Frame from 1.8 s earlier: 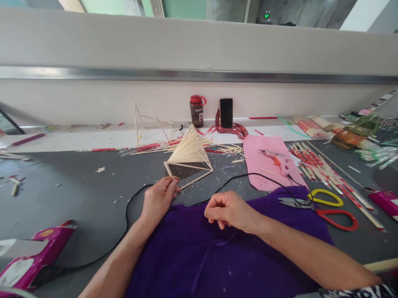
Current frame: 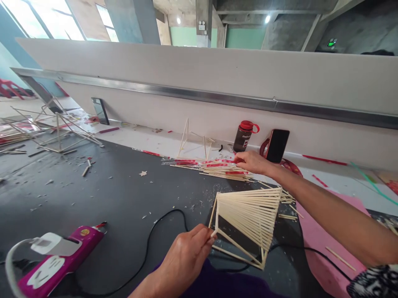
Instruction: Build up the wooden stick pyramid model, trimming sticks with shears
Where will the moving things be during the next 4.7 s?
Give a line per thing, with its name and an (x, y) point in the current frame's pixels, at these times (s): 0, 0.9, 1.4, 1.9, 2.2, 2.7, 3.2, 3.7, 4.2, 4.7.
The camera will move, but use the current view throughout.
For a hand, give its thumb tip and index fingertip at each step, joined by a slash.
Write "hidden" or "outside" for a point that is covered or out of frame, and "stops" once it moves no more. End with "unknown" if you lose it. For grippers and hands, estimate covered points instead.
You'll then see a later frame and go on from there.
single wooden stick: hidden hidden hidden (266, 124) (274, 206) (261, 230) (253, 243) (252, 240) (251, 239) (249, 236)
left hand: (212, 238)/(210, 252) (215, 240)/(215, 251) (214, 242)/(219, 243) (211, 238)/(216, 231) (201, 229)/(206, 225) (206, 213)/(212, 214) (214, 237)/(219, 213) (217, 237)/(222, 217) (215, 234)/(223, 218) (212, 229)/(221, 216)
right hand: (239, 165)/(235, 164) (246, 182)/(247, 186) (250, 185)/(248, 187) (276, 160)/(275, 158) (296, 243)/(293, 237) (305, 268)/(297, 262) (290, 277)/(282, 269) (286, 279)/(276, 266) (284, 275)/(275, 265) (284, 261)/(274, 258)

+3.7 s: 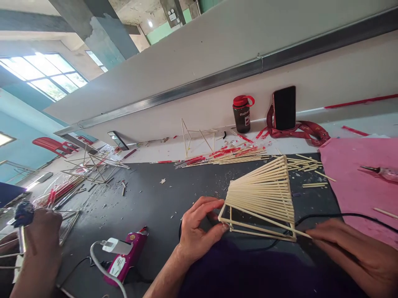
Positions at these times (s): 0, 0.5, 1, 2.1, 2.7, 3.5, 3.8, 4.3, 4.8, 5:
single wooden stick: (268, 219) (266, 218) (263, 215) (352, 271) (298, 296) (261, 216) (258, 216) stops
left hand: (228, 223)/(227, 204) (225, 221)/(228, 205) (222, 216)/(227, 203) outside outside (222, 221)/(223, 202) (222, 222)/(223, 202) (223, 221)/(225, 202) (225, 220)/(229, 206) (224, 220)/(229, 205)
right hand: (318, 250)/(305, 237) (313, 246)/(301, 237) (311, 233)/(299, 231) outside outside (287, 227)/(271, 223) (280, 225)/(264, 221) (276, 225)/(261, 219) stops

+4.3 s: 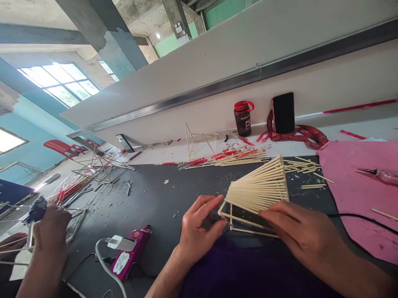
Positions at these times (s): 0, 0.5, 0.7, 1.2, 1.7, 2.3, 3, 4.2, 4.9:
right hand: (273, 222)/(259, 216) (273, 221)/(259, 217) (271, 221)/(258, 218) (307, 210)/(297, 206) (301, 236)/(296, 236) (303, 224)/(301, 227) (297, 220)/(297, 224) (296, 224)/(296, 228) (299, 221)/(297, 226)

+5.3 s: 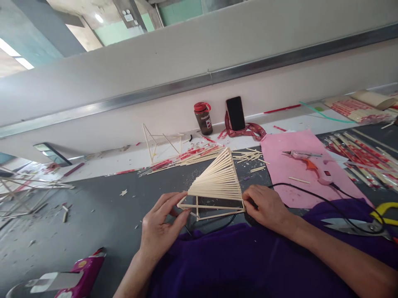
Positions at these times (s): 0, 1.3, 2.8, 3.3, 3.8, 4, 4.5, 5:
single wooden stick: (218, 197) hidden (275, 279) (243, 260) (234, 233) (239, 235) stops
shears with red and yellow handles: (371, 227) (371, 227) hidden hidden hidden (304, 240) (302, 241) (299, 239)
left hand: (185, 208)/(187, 195) outside (295, 288)/(293, 280) (261, 260)/(257, 250) (249, 225)/(245, 225) (256, 231)/(251, 230) (257, 233)/(251, 229) (258, 233)/(249, 227)
right hand: (248, 200)/(247, 204) outside unknown

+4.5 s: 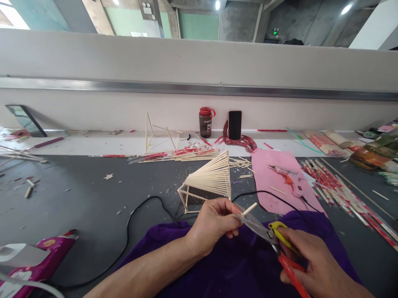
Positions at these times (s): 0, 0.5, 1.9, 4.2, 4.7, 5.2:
single wooden stick: (229, 224) (229, 224) (230, 234) (239, 236) (234, 235) (236, 249)
shears with red and yellow handles: (275, 240) (273, 239) (275, 243) hidden hidden (283, 253)
left hand: (244, 221)/(239, 219) (245, 220)/(237, 217) (249, 225)/(236, 222) (263, 236)/(248, 232) (258, 235)/(247, 239) (257, 243)/(248, 240)
right hand: (284, 264)/(273, 239) (280, 266)/(283, 261) (275, 253)/(270, 251) unknown

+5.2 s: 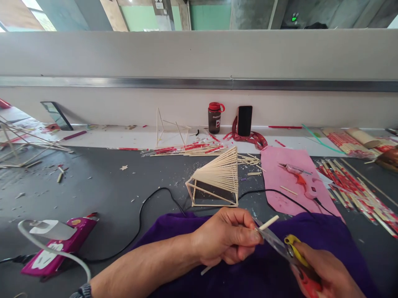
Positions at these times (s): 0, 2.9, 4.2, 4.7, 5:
single wooden stick: (241, 243) (236, 223) (243, 226) (246, 242) (249, 260)
shears with red and yellow handles: (291, 253) (277, 242) (277, 241) (279, 248) (285, 259)
left hand: (263, 240)/(254, 236) (247, 226)/(252, 234) (253, 230)/(255, 239) (269, 243)/(258, 247) (271, 256)/(265, 260)
right hand: (297, 271)/(293, 274) (277, 257)/(274, 246) (275, 258)/(271, 244) (281, 263)/(278, 254) (292, 265)/(285, 253)

